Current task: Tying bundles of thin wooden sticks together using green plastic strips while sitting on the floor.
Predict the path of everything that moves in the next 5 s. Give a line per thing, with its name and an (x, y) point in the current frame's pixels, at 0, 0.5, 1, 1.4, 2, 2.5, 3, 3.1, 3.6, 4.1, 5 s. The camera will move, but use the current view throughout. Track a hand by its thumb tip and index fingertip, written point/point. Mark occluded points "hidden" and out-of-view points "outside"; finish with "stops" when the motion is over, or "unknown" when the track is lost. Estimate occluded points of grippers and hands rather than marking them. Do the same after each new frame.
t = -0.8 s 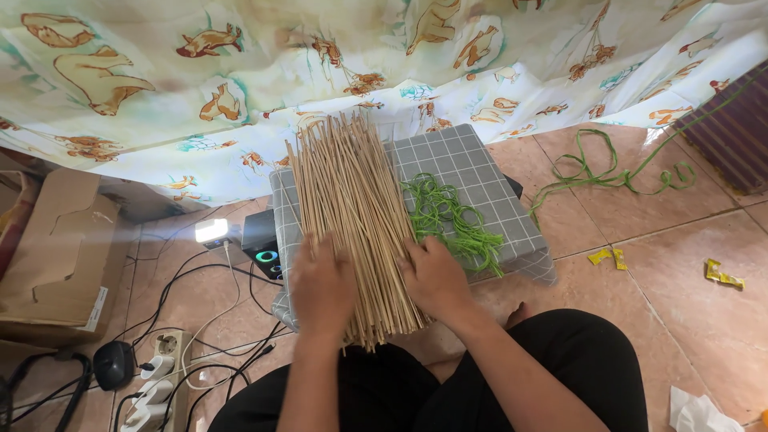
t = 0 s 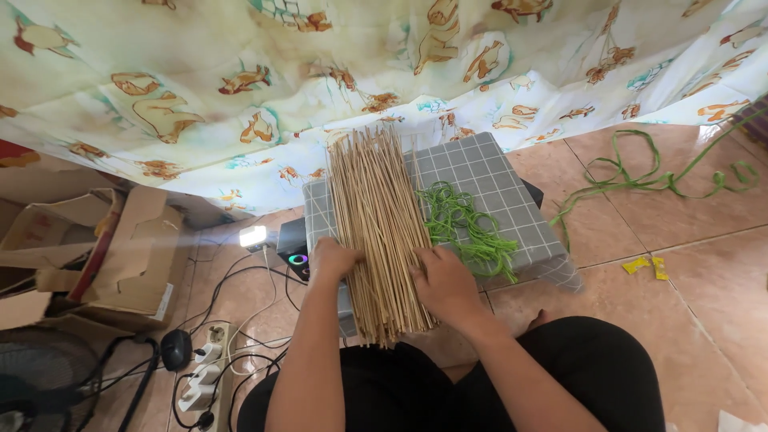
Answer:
handful bundle of thin wooden sticks: hidden (345, 232) (341, 232) (344, 233) (341, 234) (341, 239) (352, 245) (355, 241) (373, 241) (353, 227) (355, 225)
left hand: (363, 259)/(341, 253) (357, 253)/(345, 255) (349, 237)/(344, 244) (364, 246)/(353, 245) (360, 244)/(355, 253) (350, 246)/(347, 246) (372, 260)/(368, 262) (374, 269)/(373, 264) (396, 267)/(398, 263) (378, 260)/(382, 255) (380, 254)/(382, 260)
right hand: (415, 265)/(416, 251) (415, 269)/(418, 253) (416, 268)/(417, 252) (415, 269)/(416, 253) (415, 271)/(417, 253) (415, 272)/(415, 254) (414, 270)/(414, 256) (404, 280)/(405, 265) (394, 274)/(389, 268) (403, 292)/(396, 276) (398, 290)/(396, 278)

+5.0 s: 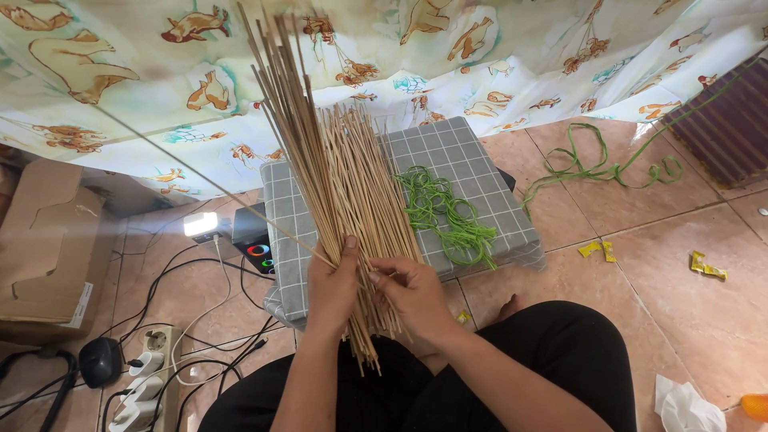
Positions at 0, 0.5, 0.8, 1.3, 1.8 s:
handful bundle of thin wooden sticks: (322, 206) (317, 193) (289, 183) (245, 173) (230, 179)
left hand: (352, 238)/(353, 245) (359, 237)/(358, 239) (348, 236)/(333, 207) (327, 241)/(320, 243) (326, 241)/(325, 243)
right hand: (372, 278)/(368, 264) (365, 272)/(368, 262) (371, 300)/(366, 288) (359, 316)/(352, 295) (368, 305)/(350, 291)

